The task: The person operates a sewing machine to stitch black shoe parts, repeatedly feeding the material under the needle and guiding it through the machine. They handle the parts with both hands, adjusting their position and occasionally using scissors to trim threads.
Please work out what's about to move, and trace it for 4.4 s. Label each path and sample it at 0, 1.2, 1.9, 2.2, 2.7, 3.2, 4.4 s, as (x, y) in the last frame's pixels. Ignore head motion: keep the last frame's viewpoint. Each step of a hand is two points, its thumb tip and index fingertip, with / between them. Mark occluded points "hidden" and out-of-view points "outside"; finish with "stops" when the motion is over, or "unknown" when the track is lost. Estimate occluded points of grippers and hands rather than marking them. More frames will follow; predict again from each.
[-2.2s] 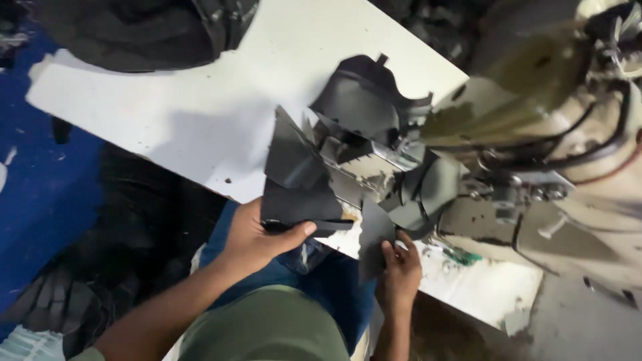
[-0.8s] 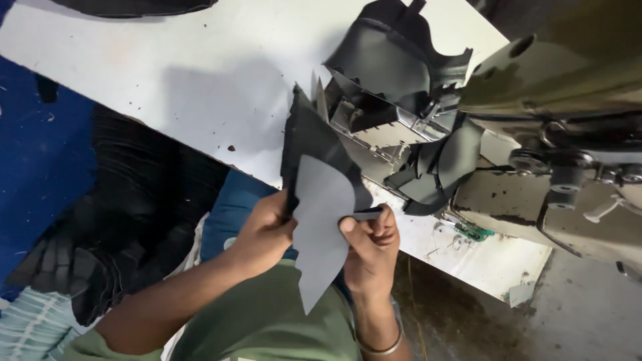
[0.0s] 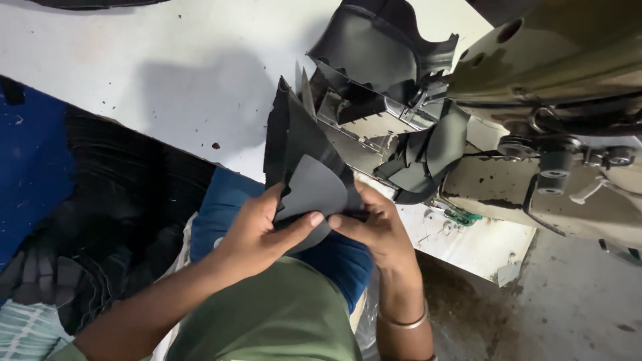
black shoe upper: (306, 145) (300, 157) (385, 205) (435, 156) (406, 146) (396, 147) (406, 117)
gray curved heel patch: (313, 196) (293, 203) (338, 231) (380, 165) (365, 142) (369, 126) (386, 115)
left hand: (316, 220)/(309, 211) (298, 226)/(304, 200) (331, 254)/(364, 197) (387, 182)/(421, 139) (372, 151)/(407, 120) (377, 137)/(407, 123) (408, 132)/(409, 93)
right hand: (336, 223)/(337, 182) (348, 224)/(348, 197) (402, 234)/(394, 221) (438, 183)/(433, 171) (424, 175)/(420, 149) (421, 168)/(421, 138) (419, 92)/(417, 68)

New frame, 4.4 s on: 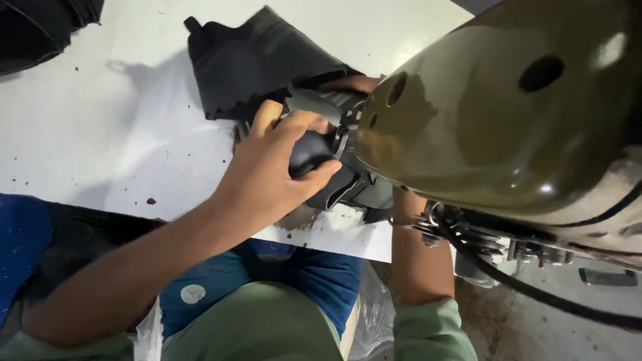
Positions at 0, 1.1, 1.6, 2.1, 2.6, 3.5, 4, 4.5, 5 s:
black shoe upper: (256, 65) (256, 65) (256, 65) (256, 65) (202, 87) (74, 99) (5, 2) hidden hidden
black shoe upper: (331, 150) (318, 140) (329, 106) (321, 70) (314, 65) stops
gray curved heel patch: (311, 148) (310, 124) (313, 101) (313, 80) (305, 80) stops
black shoe upper: hidden hidden hidden hidden hidden hidden hidden outside (230, 186)
metal scissors: (231, 189) (231, 189) (231, 189) (231, 189) (260, 180) (249, 218) (229, 188) (237, 190) (254, 177)
left hand: (333, 172)/(322, 127) (319, 144)/(326, 85) (322, 124)/(302, 65) (333, 125)/(294, 36) (196, 77)/(152, 33) (127, 181)/(84, 169) (24, 23)/outside (68, 74)/(24, 55) (253, 243)/(256, 242)
right hand: (346, 111)/(335, 83) (351, 185)/(359, 196) (388, 157)/(404, 136) (418, 141)/(438, 123) (299, 197)/(301, 175) (269, 206)/(273, 205) (267, 210)/(282, 192) (281, 216)/(294, 204) (300, 245)/(301, 232)

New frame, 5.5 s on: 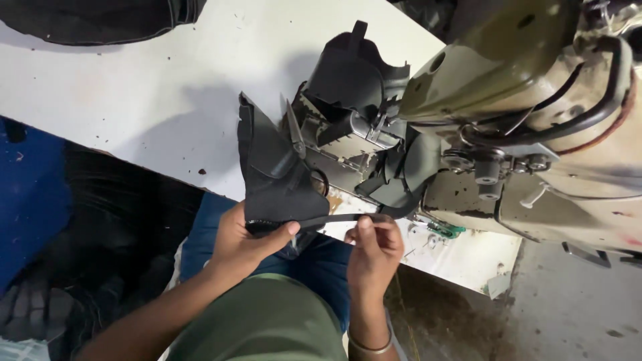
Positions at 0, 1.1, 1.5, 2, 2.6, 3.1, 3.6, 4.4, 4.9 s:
black shoe upper: (276, 175) (275, 179) (274, 179) (267, 161) (266, 164) (276, 165) (278, 165) (259, 157) (262, 163)
gray curved heel patch: hidden hidden hidden hidden (363, 216) (285, 240) (274, 241) (291, 214) (289, 207)
left hand: (294, 229)/(293, 215) (293, 233)/(290, 210) (295, 231)/(288, 208) (284, 220)/(279, 198) (284, 213)/(277, 191) (289, 232)/(282, 211) (282, 243)/(274, 213) (292, 231)/(291, 218) (284, 233)/(289, 216)
right hand: (365, 223)/(366, 221) (329, 223)/(326, 219) (348, 218)/(344, 216) (430, 160)/(432, 153) (379, 226)/(387, 217) (319, 245)/(328, 236) (308, 240)/(342, 244) (318, 227)/(349, 236) (312, 238)/(313, 215)

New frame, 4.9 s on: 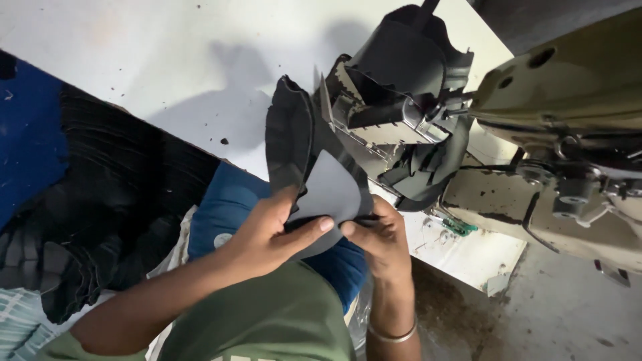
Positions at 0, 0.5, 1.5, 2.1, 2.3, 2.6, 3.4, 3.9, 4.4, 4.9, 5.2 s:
black shoe upper: (306, 145) (314, 154) (362, 237) (408, 165) (402, 161) (402, 155) (401, 131) (410, 125) (400, 115) (410, 109) (409, 107)
gray curved heel patch: (329, 196) (310, 199) (319, 253) (372, 157) (368, 149) (376, 137) (384, 114) (391, 120) (395, 106) (399, 101) (403, 92)
left hand: (329, 224)/(331, 206) (309, 214)/(294, 175) (324, 281)/(349, 217) (390, 171)/(426, 129) (388, 162)/(420, 128) (388, 149)/(430, 121) (412, 128)/(412, 120) (423, 133)/(424, 102) (423, 125)/(426, 83) (424, 112)/(444, 76) (431, 104)/(452, 59)
right hand: (345, 229)/(348, 205) (319, 229)/(348, 183) (393, 253)/(408, 235) (445, 181)/(439, 160) (440, 183)/(435, 154) (433, 179)/(431, 150) (435, 128)/(439, 110) (437, 94)/(439, 67) (420, 113)/(429, 97) (397, 166)/(411, 172) (423, 157)/(430, 168)

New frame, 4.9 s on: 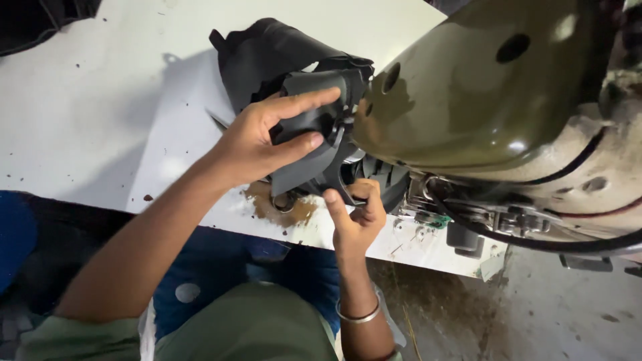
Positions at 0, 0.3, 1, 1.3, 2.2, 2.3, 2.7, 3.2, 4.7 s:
black shoe upper: (263, 60) (263, 60) (263, 60) (263, 60) (115, 63) (108, 79) (69, 98) outside hidden
black shoe upper: (321, 130) (320, 128) (322, 95) (315, 77) (297, 87) stops
gray curved heel patch: (306, 125) (307, 115) (313, 91) (312, 81) (285, 101) stops
metal scissors: (226, 128) (226, 128) (226, 128) (226, 128) (264, 201) (253, 203) (235, 191) (242, 234) (278, 165)
left hand: (319, 143)/(332, 95) (325, 132)/(331, 78) (332, 101)/(314, 49) (336, 97)/(304, 40) (187, 123)/(165, 106) (183, 137)/(164, 124) (161, 144)/(144, 132) (135, 199)/(71, 171) (260, 271)/(258, 258)
right hand: (325, 195)/(344, 196) (352, 177)/(364, 186) (391, 149)/(414, 131) (395, 148)/(417, 131) (287, 232)/(288, 225) (275, 240)/(279, 238) (255, 230)/(264, 225) (244, 247)/(253, 232) (305, 250)/(304, 235)

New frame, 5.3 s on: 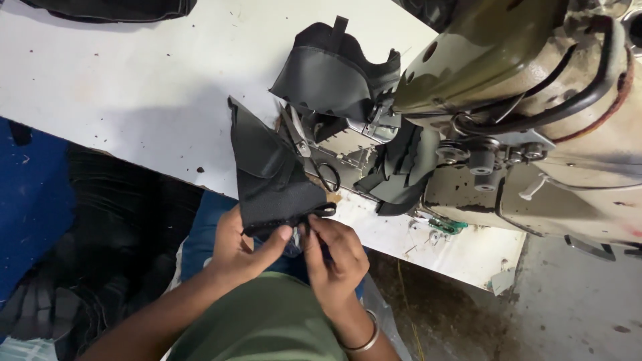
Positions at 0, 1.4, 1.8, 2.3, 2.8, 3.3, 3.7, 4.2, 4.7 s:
black shoe upper: (271, 175) (257, 159) (256, 156) (270, 167) (269, 153) (275, 159) (264, 151) (261, 157) (269, 167)
gray curved heel patch: hidden hidden hidden (377, 214) (276, 232) (282, 240) (293, 213) (292, 207) (272, 209)
left hand: (290, 232)/(289, 202) (276, 221)/(276, 196) (275, 215)/(269, 188) (288, 217)/(281, 194) (281, 233)/(272, 204) (274, 235)/(278, 209) (281, 225)/(292, 205) (291, 229)/(291, 218) (272, 224)/(255, 190)
right hand: (307, 231)/(316, 221) (435, 165)/(442, 155) (443, 176)/(447, 168) (387, 227)/(383, 221) (304, 235)/(337, 239) (305, 231)/(337, 233) (316, 224)/(345, 232) (319, 228)/(329, 195) (285, 237)/(301, 187)

